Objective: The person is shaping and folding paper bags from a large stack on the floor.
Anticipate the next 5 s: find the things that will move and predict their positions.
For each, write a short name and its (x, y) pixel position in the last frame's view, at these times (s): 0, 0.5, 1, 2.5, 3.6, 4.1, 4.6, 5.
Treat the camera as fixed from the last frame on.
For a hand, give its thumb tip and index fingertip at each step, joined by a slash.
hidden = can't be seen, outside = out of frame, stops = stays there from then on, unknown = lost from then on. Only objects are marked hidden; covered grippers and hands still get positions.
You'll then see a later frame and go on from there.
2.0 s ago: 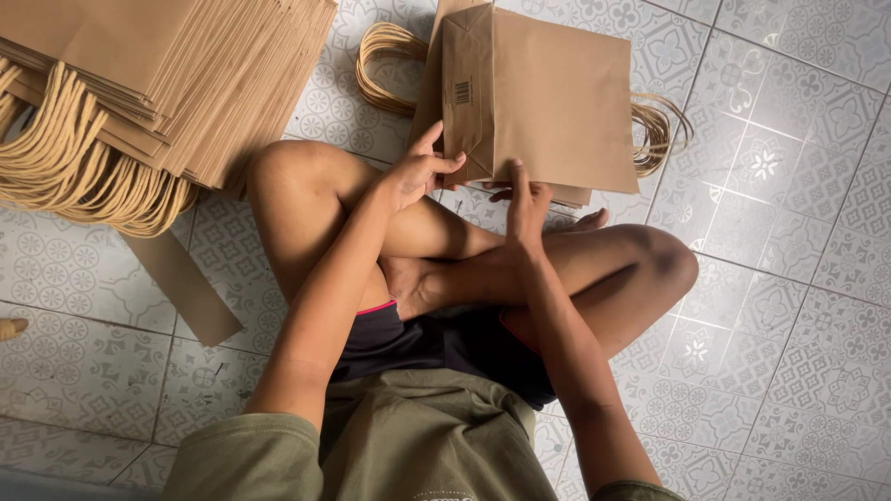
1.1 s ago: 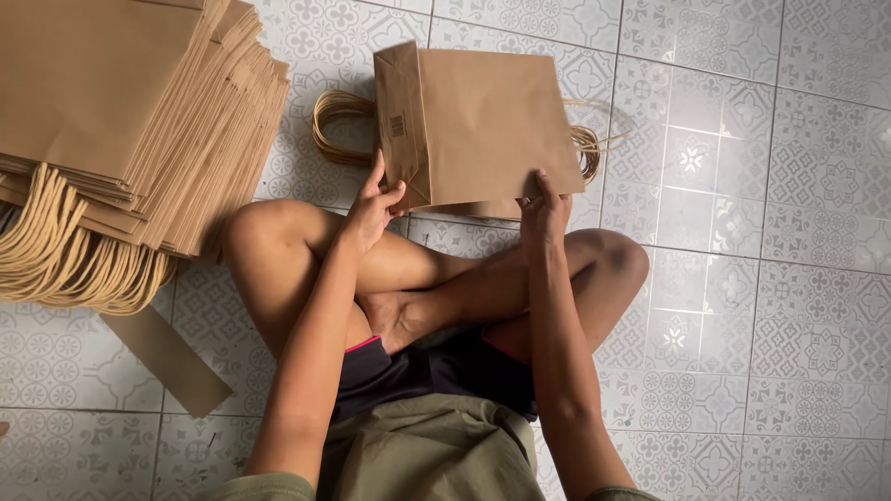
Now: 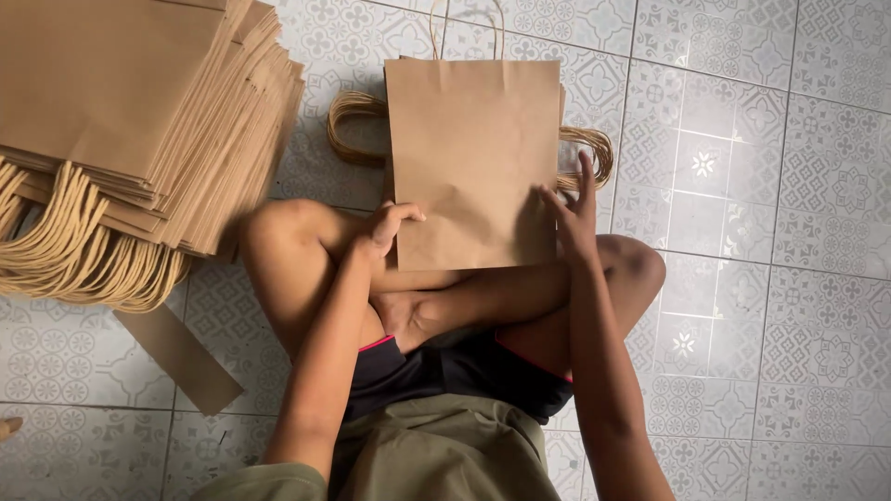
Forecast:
brown paper bag with handles: (473, 164) (477, 151) (475, 152) (444, 241) (455, 249) (454, 276) (448, 287) (448, 272)
left hand: (423, 215)/(423, 207) (421, 173)/(412, 155) (393, 156)/(383, 154) (418, 205)/(398, 161) (415, 203)/(397, 163) (426, 261)/(375, 194) (459, 245)/(435, 192) (446, 272)/(463, 260)
right hand: (538, 184)/(583, 147) (543, 191)/(551, 162) (557, 177)/(551, 162) (507, 280)/(494, 260) (450, 236)/(445, 234) (446, 277)/(450, 265) (485, 246)/(459, 214) (448, 272)/(455, 252)

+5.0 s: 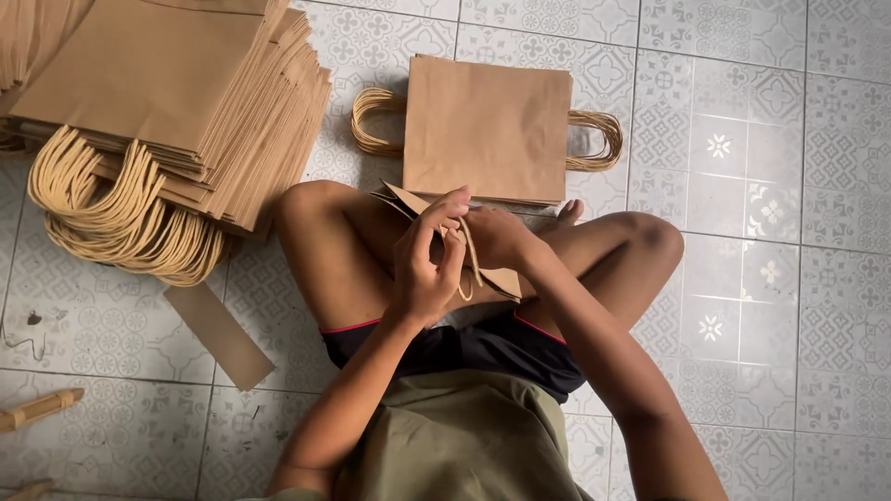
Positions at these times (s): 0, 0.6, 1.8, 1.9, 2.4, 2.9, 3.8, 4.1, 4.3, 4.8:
brown paper bag with handles: (459, 245) (466, 237) (492, 231) (494, 207) (556, 125) (569, 140) (568, 165) (551, 185) (563, 202) (553, 214)
left hand: (454, 226)/(467, 210) (437, 245)/(466, 247) (462, 314)/(458, 310) (430, 303)/(441, 285) (511, 143)/(446, 33) (479, 126)/(488, 10) (499, 141)/(534, 155) (479, 212)/(490, 203) (475, 228)/(465, 234) (439, 237)/(446, 247)
right hand: (462, 257)/(468, 239) (457, 225)/(453, 220) (544, 239)/(523, 214) (555, 223)/(536, 191) (602, 158)/(604, 123) (637, 175)/(647, 121) (632, 177)/(614, 132) (620, 163)/(612, 126) (635, 167)/(626, 128) (642, 156)/(620, 131)

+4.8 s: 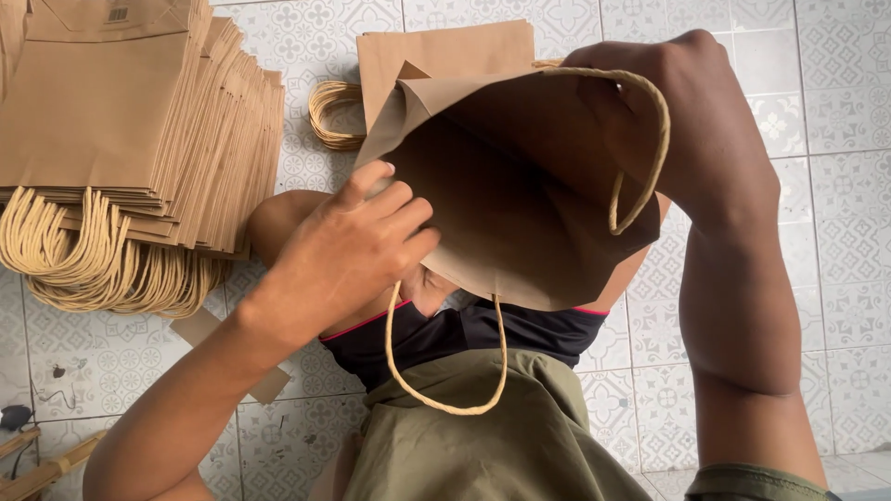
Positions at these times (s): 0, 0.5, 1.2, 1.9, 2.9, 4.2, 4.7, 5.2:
brown paper bag with handles: (508, 181) (399, 148) (402, 221) (370, 260) (472, 101) (461, 107) (455, 122) (451, 132)
left hand: (396, 227)/(404, 237) (222, 172)/(162, 9) (321, 176)/(324, 130) (279, 231)/(280, 183) (342, 117)/(349, 94) (356, 91)/(366, 114) (376, 111)/(357, 116) (386, 115)/(372, 124)
right hand: (593, 97)/(564, 73) (497, 165)/(481, 149) (500, 196)/(483, 189) (517, 198)/(513, 156) (555, 75)/(563, 77) (560, 111)/(544, 122) (526, 95)/(546, 74) (521, 105)/(540, 96)

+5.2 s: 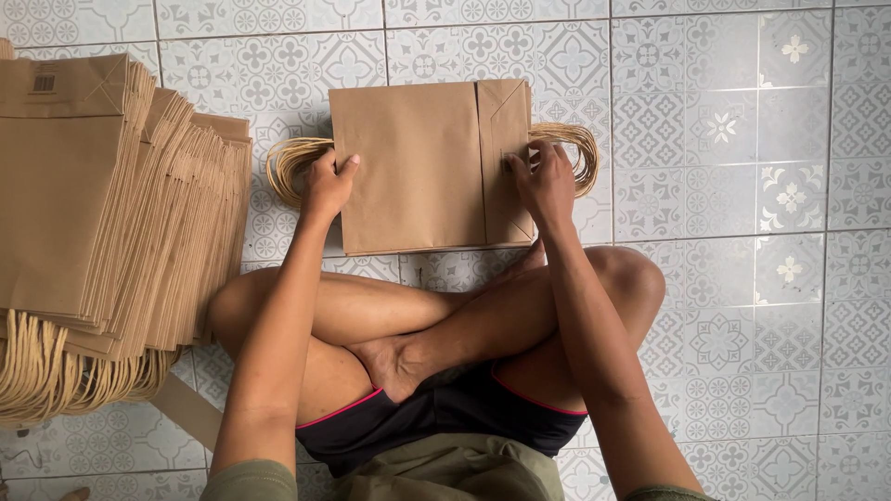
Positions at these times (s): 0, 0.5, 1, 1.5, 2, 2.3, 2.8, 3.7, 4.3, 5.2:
brown paper bag with handles: (433, 167) (434, 160) (435, 159) (411, 170) stops
brown paper bag with handles: (39, 188) (39, 188) (39, 188) (39, 188) (39, 188) (39, 188) (64, 222) (353, 275) (405, 350) (422, 377)
left hand: (357, 159)/(343, 161) (361, 145)/(348, 179) (354, 151)/(336, 179) (348, 154)/(330, 152) (67, 353)/(62, 334) outside (1, 429)/outside (295, 420)/(300, 373) outside outside
right hand: (508, 160)/(530, 147) (505, 144)/(528, 160) (505, 135)/(531, 161) (508, 141)/(530, 161) (341, 111)/(350, 99) (135, 130)/(130, 107) (115, 124)/(113, 93) (407, 341)/(418, 301) outside/(383, 418) (436, 471)/(452, 431)

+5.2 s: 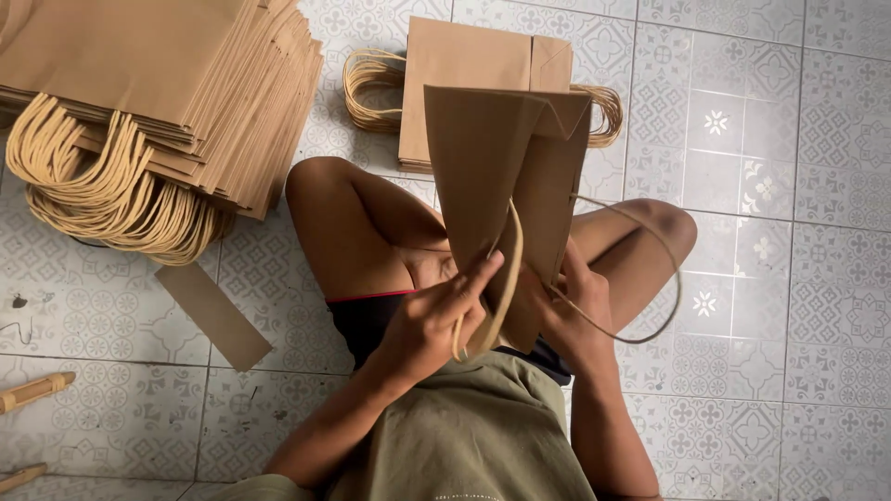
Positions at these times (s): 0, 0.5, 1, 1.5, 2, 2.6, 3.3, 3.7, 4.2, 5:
brown paper bag with handles: (504, 209) (514, 229) (518, 240) (520, 236) (450, 243) (447, 262) (469, 224) (439, 269) (485, 269) (495, 270)
left hand: (467, 278)/(504, 244) (397, 293)/(425, 263) (405, 316)/(430, 296) (435, 320)/(397, 251) (388, 291)/(414, 262) (270, 296)/(349, 252) (376, 337)/(378, 281) (336, 306)/(337, 264) (370, 382)/(390, 289) (428, 387)/(452, 342)
right hand: (522, 270)/(544, 227) (585, 301)/(585, 261) (578, 310)/(579, 289) (556, 319)/(555, 302) (472, 357)/(475, 264) (561, 306)/(558, 277) (603, 351)/(616, 329) (581, 365)/(579, 346) (608, 374)/(615, 340) (644, 372)/(655, 339)

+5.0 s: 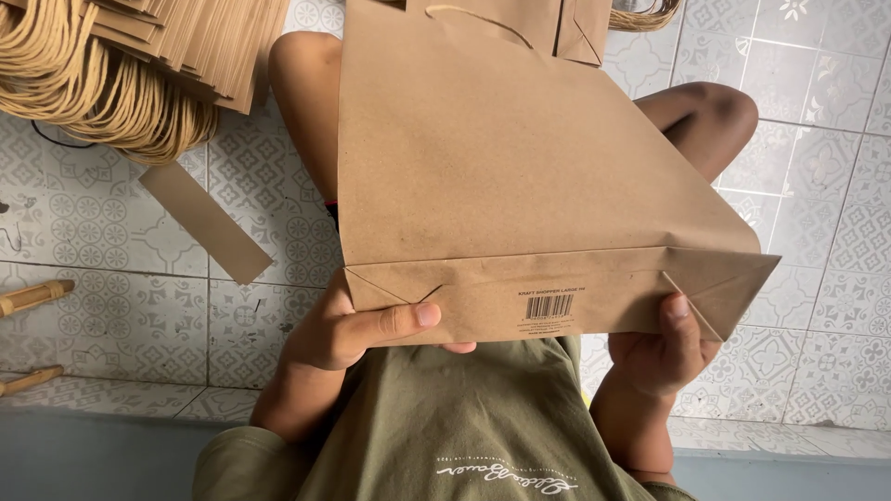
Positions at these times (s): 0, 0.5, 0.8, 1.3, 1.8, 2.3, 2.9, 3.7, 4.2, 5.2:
brown paper bag with handles: (515, 188) (503, 172) (501, 172) (496, 163) (496, 180) (500, 188) (500, 173) (409, 148) (465, 177) (522, 201)
left hand: (433, 313)/(464, 263) (418, 320)/(442, 254) (423, 318)/(442, 276) (418, 321)/(445, 262) (416, 333)/(446, 256) (417, 297)/(378, 327) (422, 281)/(392, 329) (448, 316)/(458, 250) (436, 308)/(468, 286) (365, 264)/(356, 260)
right hand: (678, 309)/(696, 273) (652, 338)/(681, 262) (493, 333)/(536, 248) (524, 321)/(567, 242) (519, 323)/(561, 238) (489, 338)/(519, 249) (437, 347)/(459, 280) (445, 328)/(450, 298) (460, 309)/(461, 294) (727, 236)/(791, 209)

